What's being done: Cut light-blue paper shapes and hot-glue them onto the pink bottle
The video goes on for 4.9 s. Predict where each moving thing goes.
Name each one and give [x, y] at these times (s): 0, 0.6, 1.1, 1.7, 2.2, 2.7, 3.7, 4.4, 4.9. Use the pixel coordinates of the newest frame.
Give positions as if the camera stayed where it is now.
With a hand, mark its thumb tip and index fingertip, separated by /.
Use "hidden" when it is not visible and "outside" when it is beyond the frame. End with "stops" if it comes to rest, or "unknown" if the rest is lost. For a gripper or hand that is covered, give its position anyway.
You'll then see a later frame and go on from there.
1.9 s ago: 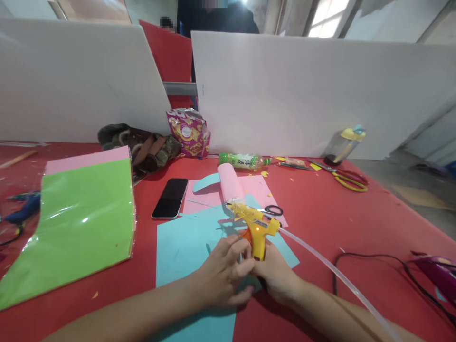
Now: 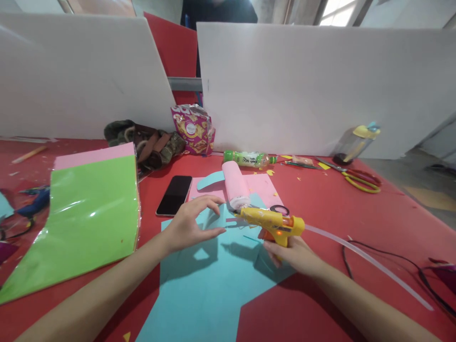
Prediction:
yellow hot glue gun: [274, 224] [267, 232] [266, 234] [266, 233] [267, 232] [268, 231] [271, 229] [272, 227] [273, 226]
left hand: [223, 227]/[217, 217] [220, 228]/[213, 216] [220, 230]/[213, 214] [220, 231]/[215, 212] [220, 231]/[215, 212] [221, 234]/[217, 214] [222, 237]/[218, 222] [222, 238]/[218, 226] [222, 239]/[218, 227]
right hand: [260, 243]/[277, 262] [258, 253]/[273, 266] [257, 253]/[270, 263] [258, 252]/[271, 264] [259, 251]/[273, 263] [260, 249]/[275, 263] [262, 245]/[276, 260] [263, 242]/[277, 258] [262, 241]/[278, 257]

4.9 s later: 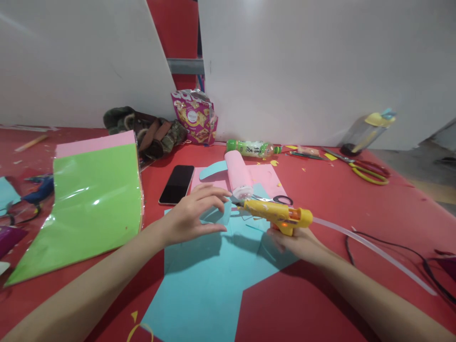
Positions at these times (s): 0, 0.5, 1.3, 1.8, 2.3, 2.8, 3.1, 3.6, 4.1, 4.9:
yellow hot glue gun: [279, 214] [290, 198] [279, 198] [284, 198] stops
light-blue paper wing cutout: [217, 214] [218, 214] [219, 216] [221, 216] [221, 213] [222, 211] [224, 213] [226, 215] [226, 214] [237, 223]
light-blue paper wing cutout: hidden hidden hidden hidden [251, 226] [261, 225] [269, 230] [275, 238] [270, 245] [251, 223]
left hand: [226, 227]/[222, 215] [226, 226]/[215, 216] [227, 228]/[218, 216] [229, 230]/[219, 218] [229, 226]/[216, 213] [230, 225]/[216, 212] [230, 227]/[215, 215] [231, 228]/[217, 219] [231, 227]/[217, 219] [243, 238]/[230, 229]
right hand: [266, 230]/[282, 246] [275, 211]/[274, 210] [286, 206]/[292, 200] [258, 228]/[260, 232] [259, 211]/[250, 211] [265, 204]/[280, 212] [266, 205]/[285, 212] [265, 209]/[287, 216] [250, 233]/[264, 221] [247, 247]/[258, 229]

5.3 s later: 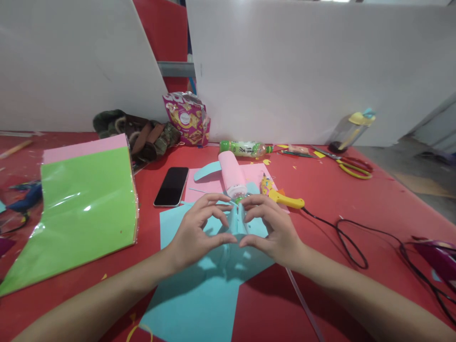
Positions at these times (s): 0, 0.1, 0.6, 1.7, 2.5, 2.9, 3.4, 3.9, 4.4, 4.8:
right hand: [238, 244]/[247, 226] [238, 245]/[246, 225] [236, 246]/[244, 224] [235, 245]/[240, 220] [234, 244]/[239, 218] [234, 241]/[239, 217] [234, 242]/[238, 219] [234, 240]/[238, 221] [233, 243]/[237, 223] [231, 255]/[237, 221]

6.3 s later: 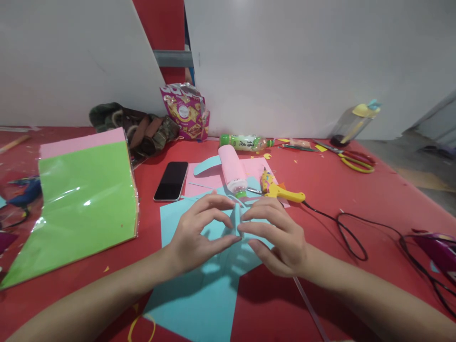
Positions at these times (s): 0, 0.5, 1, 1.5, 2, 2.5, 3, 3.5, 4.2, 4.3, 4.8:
light-blue paper wing cutout: [236, 221] [237, 222] [240, 237] [240, 234] [243, 208] [242, 205] [240, 208] [239, 208] [218, 202] [221, 205] [236, 255]
light-blue paper wing cutout: [239, 221] [240, 222] [245, 237] [245, 234] [246, 202] [243, 201] [241, 203] [239, 203] [231, 197] [234, 198] [272, 253]
left hand: [239, 231]/[232, 230] [240, 234]/[233, 231] [241, 255]/[236, 251] [239, 249]/[235, 244] [237, 224]/[231, 216] [230, 213]/[224, 214] [230, 212]/[227, 213] [230, 213]/[223, 216] [226, 222]/[229, 229] [228, 227]/[229, 236] [230, 259]/[234, 259]
right hand: [251, 239]/[238, 235] [254, 228]/[242, 226] [249, 218]/[251, 224] [250, 219]/[254, 224] [262, 204]/[262, 211] [258, 208]/[261, 214] [258, 209]/[258, 215] [256, 210]/[257, 215] [249, 210]/[249, 183] [247, 215]/[245, 185] [257, 248]/[259, 257]

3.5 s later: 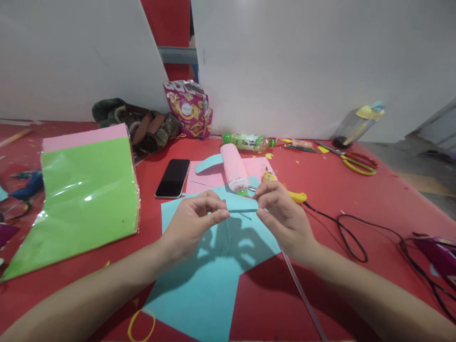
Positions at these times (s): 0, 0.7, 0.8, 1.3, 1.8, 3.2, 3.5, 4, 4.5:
light-blue paper wing cutout: [242, 206] [220, 199] [223, 203] [237, 253] [239, 259] stops
light-blue paper wing cutout: [242, 201] [234, 196] [237, 196] [273, 252] [268, 250] stops
left hand: [233, 211]/[226, 214] [228, 220]/[231, 227] [230, 225]/[231, 234] [231, 257]/[235, 257] [233, 270]/[241, 261] [235, 268]/[244, 260] [235, 269]/[242, 264] [236, 269]/[243, 262] [234, 268]/[244, 260]
right hand: [259, 209]/[260, 214] [251, 209]/[252, 182] [249, 214]/[248, 184] [258, 247]/[260, 256] [255, 252]/[259, 255] stops

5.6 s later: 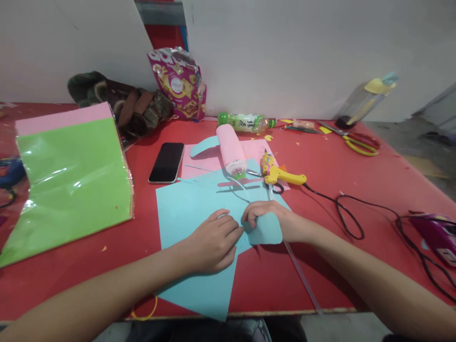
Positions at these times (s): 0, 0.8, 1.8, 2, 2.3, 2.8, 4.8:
yellow hot glue gun: [274, 172] [274, 172] [274, 172] [274, 172] [274, 172] [275, 170] [269, 201]
light-blue paper wing cutout: [240, 240] [235, 237] [235, 228] [233, 231] [225, 239] [220, 237] [214, 225]
light-blue paper wing cutout: [265, 230] [264, 229] [235, 206] [232, 208] [230, 212] [228, 209] [224, 201]
left hand: [236, 246]/[241, 235] [234, 236]/[236, 228] [233, 219]/[224, 196] [228, 215]/[222, 202] [224, 211]/[222, 202] [220, 209]/[220, 191] [215, 205]/[220, 208]
right hand: [252, 230]/[256, 233] [255, 230]/[259, 232] [247, 223]/[249, 227] [247, 221]/[246, 223] [283, 181]/[277, 173] [289, 179]/[284, 160] [264, 212]/[269, 216]

